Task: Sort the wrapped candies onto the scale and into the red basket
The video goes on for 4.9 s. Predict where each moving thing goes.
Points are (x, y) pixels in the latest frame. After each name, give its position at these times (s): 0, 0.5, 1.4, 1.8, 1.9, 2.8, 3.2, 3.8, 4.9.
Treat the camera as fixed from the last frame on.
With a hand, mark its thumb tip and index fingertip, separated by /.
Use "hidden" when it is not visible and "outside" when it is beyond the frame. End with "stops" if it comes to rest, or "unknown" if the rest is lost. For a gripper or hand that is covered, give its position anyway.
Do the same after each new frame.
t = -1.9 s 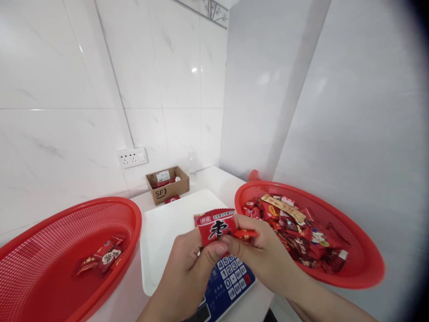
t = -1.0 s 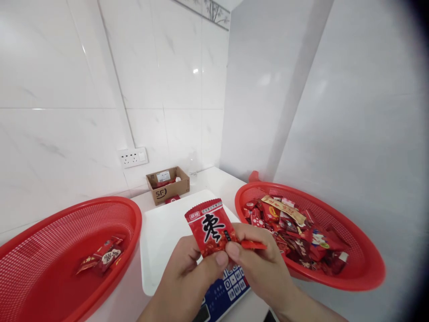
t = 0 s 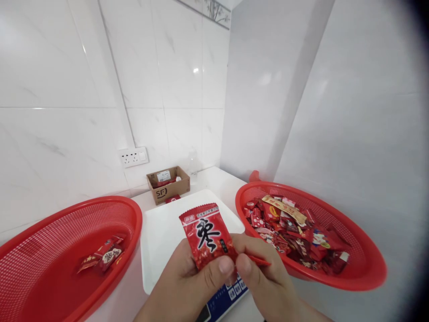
red date snack packet with black character: (208, 236) (201, 235) (195, 240) (195, 244) (194, 247) (194, 253) (205, 243) (212, 244) (216, 257)
small red candy with yellow lettering: hidden hidden (254, 254) (257, 254) (258, 257) (265, 274) (277, 267) (277, 258) (264, 281)
left hand: (233, 254)/(233, 262) (225, 252)/(230, 267) (229, 243)/(230, 254) (230, 243)/(227, 232) (227, 243)/(230, 239) (227, 251)/(231, 252) (225, 240)/(229, 237) (232, 244)/(234, 240) (217, 235)/(217, 245)
right hand: (234, 258)/(233, 282) (227, 263)/(229, 282) (220, 265)/(231, 276) (223, 250)/(234, 266) (223, 250)/(233, 266) (228, 262)/(243, 281) (236, 255)/(252, 276) (241, 251)/(244, 269) (227, 272)/(242, 295)

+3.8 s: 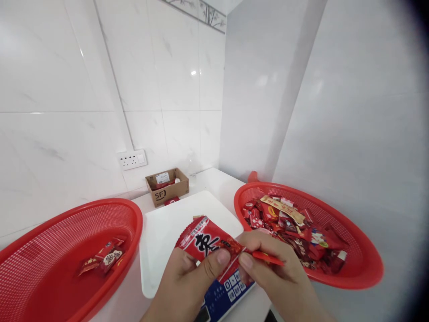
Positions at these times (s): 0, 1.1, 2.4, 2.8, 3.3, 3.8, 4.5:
red date snack packet with black character: (209, 246) (214, 258) (216, 242) (210, 233) (187, 241) stops
small red candy with yellow lettering: (267, 259) (256, 278) (255, 261) (239, 248) (219, 246) (205, 239) (204, 243)
left hand: (229, 246)/(231, 242) (214, 237)/(215, 247) (210, 225)/(216, 240) (170, 211)/(174, 202) (139, 216)/(145, 202) (148, 216)/(153, 205) (175, 214)/(171, 203)
right hand: (238, 252)/(242, 270) (225, 273)/(239, 296) (227, 251)/(231, 275) (215, 240)/(224, 260) (209, 247)/(202, 235) (211, 239)/(204, 225) (270, 242)/(260, 226)

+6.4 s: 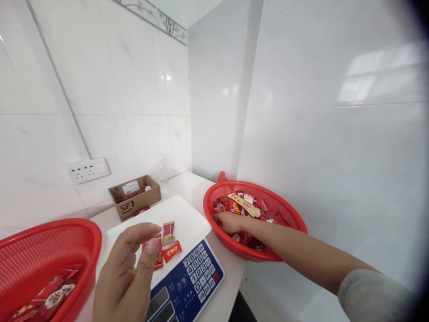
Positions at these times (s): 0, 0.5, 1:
dark red candy packet: hidden (194, 207) (162, 249)
left hand: (154, 233)/(156, 230) (133, 237)/(141, 227) (122, 238)/(133, 227)
right hand: (213, 228)/(214, 225) (200, 210)/(197, 199) (183, 221)/(177, 208)

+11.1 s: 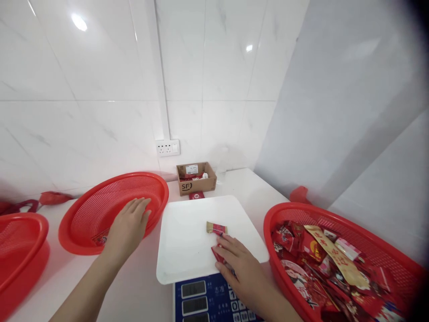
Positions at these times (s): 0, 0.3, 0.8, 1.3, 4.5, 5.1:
small pink and gold candy: (217, 229) (219, 229) (163, 225) (121, 221) stops
dark red candy packet: (162, 224) (144, 216) stops
red packet with white dots: (221, 255) (221, 254) (221, 253) (221, 254) (130, 226) (130, 226)
left hand: (149, 211)/(152, 201) (206, 242)/(217, 228) (182, 220)/(197, 216) (152, 219)/(155, 209) (184, 226)/(185, 216) (195, 238)/(195, 226)
right hand: (218, 263)/(211, 249) (217, 263)/(210, 248) (217, 263)/(211, 248) (219, 260)/(213, 246) (275, 253)/(272, 225) (299, 276)/(276, 253)

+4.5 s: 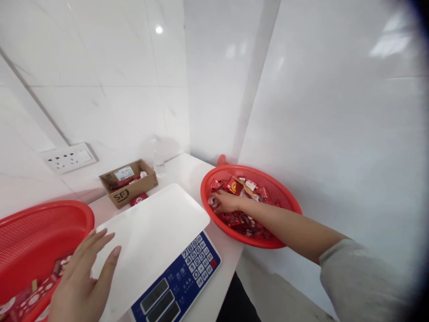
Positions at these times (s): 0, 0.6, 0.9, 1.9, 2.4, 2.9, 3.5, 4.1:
red square packet with gold edges: hidden hidden hidden (171, 222) (169, 216) (170, 240) (160, 251) (160, 251)
red printed snack packet: hidden hidden hidden (144, 249) (141, 264) (142, 267) (144, 265) (133, 257)
left hand: (117, 250)/(116, 237) (135, 253)/(135, 239) (135, 253)/(135, 239) (144, 268)/(147, 241) (143, 273)/(148, 257) (141, 267)/(145, 262) (153, 270)/(155, 249) (166, 285)/(165, 252)
right hand: (216, 215)/(210, 195) (231, 222)/(216, 214) (225, 200)/(220, 194) (170, 212)/(154, 205) (165, 239)/(147, 234) (175, 249)/(164, 242) (164, 236)/(144, 231) (166, 227)/(151, 224)

